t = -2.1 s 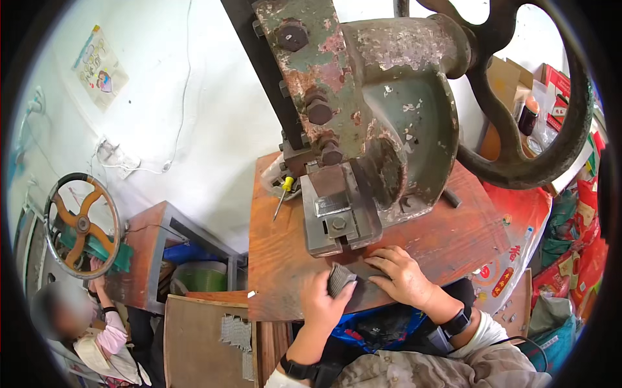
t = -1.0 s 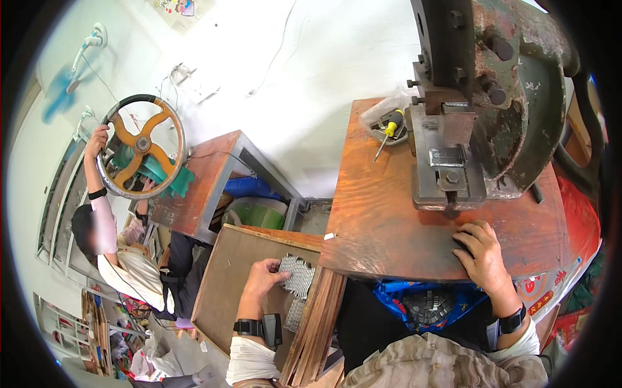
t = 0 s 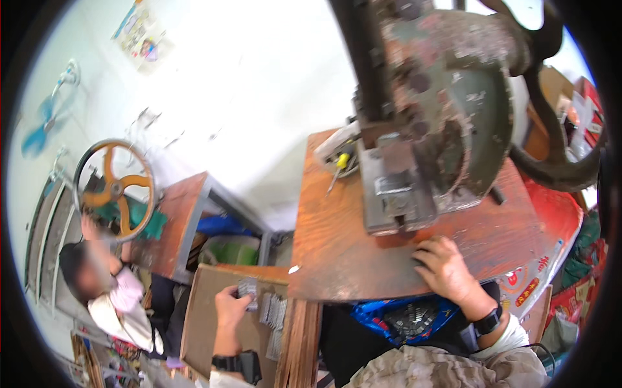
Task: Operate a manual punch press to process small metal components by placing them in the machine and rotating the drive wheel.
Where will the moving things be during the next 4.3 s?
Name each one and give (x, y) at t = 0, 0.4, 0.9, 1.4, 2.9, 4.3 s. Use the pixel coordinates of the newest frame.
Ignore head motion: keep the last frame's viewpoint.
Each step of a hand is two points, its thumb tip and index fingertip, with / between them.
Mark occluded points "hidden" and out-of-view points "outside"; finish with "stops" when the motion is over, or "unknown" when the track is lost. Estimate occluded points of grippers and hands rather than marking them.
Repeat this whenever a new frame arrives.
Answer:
stack of small metal strips: (247, 292) (378, 190) (401, 183) stops
left hand: (252, 295)/(243, 290) (374, 200)/(358, 187) (372, 179)/(376, 165) (371, 184)/(378, 163) (378, 179)/(379, 161) (375, 179)/(379, 162)
right hand: (420, 269)/(418, 256) (416, 270)/(415, 255) (415, 270)/(414, 256) (396, 190)/(409, 166) (396, 191)/(407, 157) (388, 209)/(403, 156)

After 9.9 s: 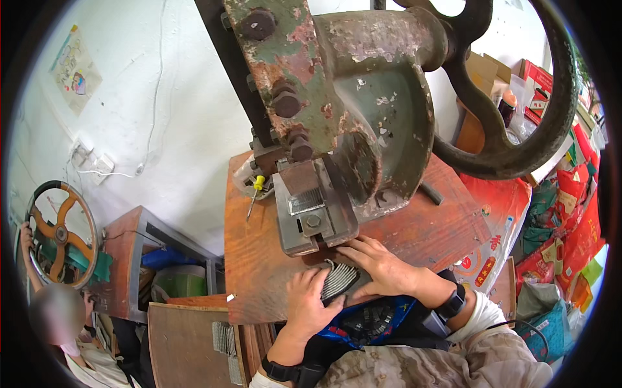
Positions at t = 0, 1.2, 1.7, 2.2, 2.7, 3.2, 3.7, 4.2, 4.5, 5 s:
left hand: (341, 296)/(330, 269) (339, 295)/(325, 265) (322, 307)/(292, 262) (333, 300)/(313, 267) (332, 300)/(318, 274) unknown
right hand: (356, 294)/(342, 250) (346, 302)/(342, 251) (347, 292)/(330, 261) (347, 293)/(331, 264) (362, 290)/(355, 259) (360, 288)/(358, 277) (353, 284)/(350, 273) (370, 263)/(367, 250) (365, 269)/(359, 257) (352, 278)/(345, 267)

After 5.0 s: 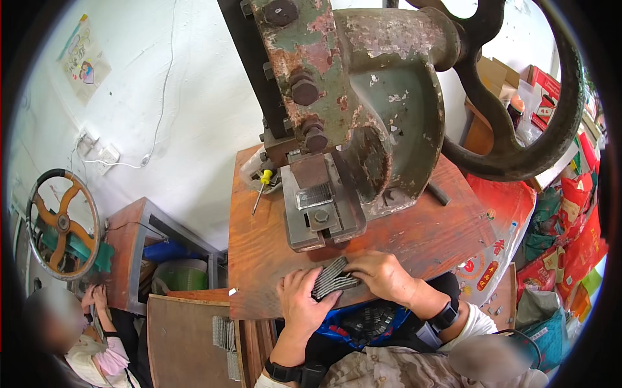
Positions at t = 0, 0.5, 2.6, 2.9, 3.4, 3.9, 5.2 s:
stack of small metal strips: (224, 334) (224, 334) (224, 334) (224, 334) (222, 332) (212, 327) (318, 282)
left hand: (337, 294)/(321, 269) (331, 298)/(308, 264) (330, 334)/(324, 326) (225, 334)/(210, 331) (232, 335)/(220, 323) (223, 334)/(207, 321) (324, 298)/(310, 268)
right hand: (355, 277)/(349, 265) (348, 288)/(334, 258) (376, 277)/(374, 264) (375, 279)/(372, 267) (376, 276)/(373, 265) (376, 276)/(373, 266) (343, 291)/(335, 259)

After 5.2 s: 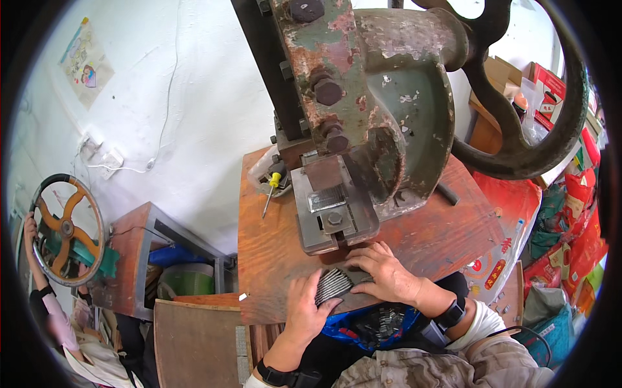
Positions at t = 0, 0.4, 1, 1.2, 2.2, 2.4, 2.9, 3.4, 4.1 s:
stack of small metal strips: (332, 285) (328, 287) (326, 289) (331, 286) (332, 283) (330, 283) (285, 267) (323, 198) (326, 199)
single perforated metal strip: hidden hidden hidden hidden (357, 273) (371, 261) (374, 263) (371, 263) (378, 260)
left hand: (337, 300)/(322, 271) (329, 308)/(301, 267) (332, 307)/(297, 263) (333, 307)/(299, 262) (335, 296)/(322, 275) (334, 294)/(320, 275) (295, 273)/(282, 260) (328, 189)/(318, 175) (309, 198)/(311, 179)
right hand: (355, 294)/(347, 261) (355, 293)/(351, 275) (347, 282)/(347, 278) (349, 273)/(352, 269) (363, 285)/(350, 264) (383, 269)/(378, 256) (385, 269)/(382, 257) (382, 270)/(380, 259) (337, 208)/(349, 182)

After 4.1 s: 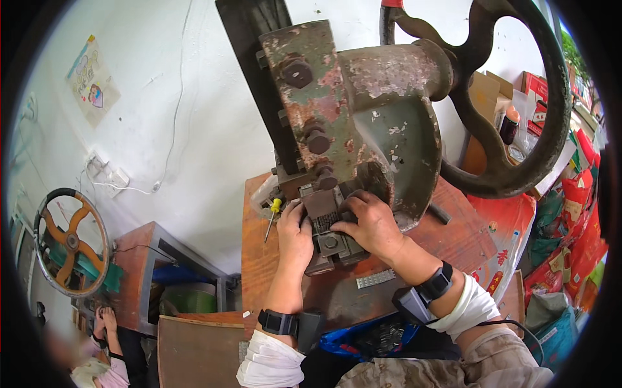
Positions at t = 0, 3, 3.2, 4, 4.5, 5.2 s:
stack of small metal strips: (326, 222) (286, 241) (291, 299) (317, 301) (315, 303) (324, 294)
left hand: (310, 221)/(311, 203) (298, 244)/(281, 234) (300, 308)/(280, 292) (321, 313)/(292, 284) (323, 311)/(290, 289) (332, 301)/(310, 287)

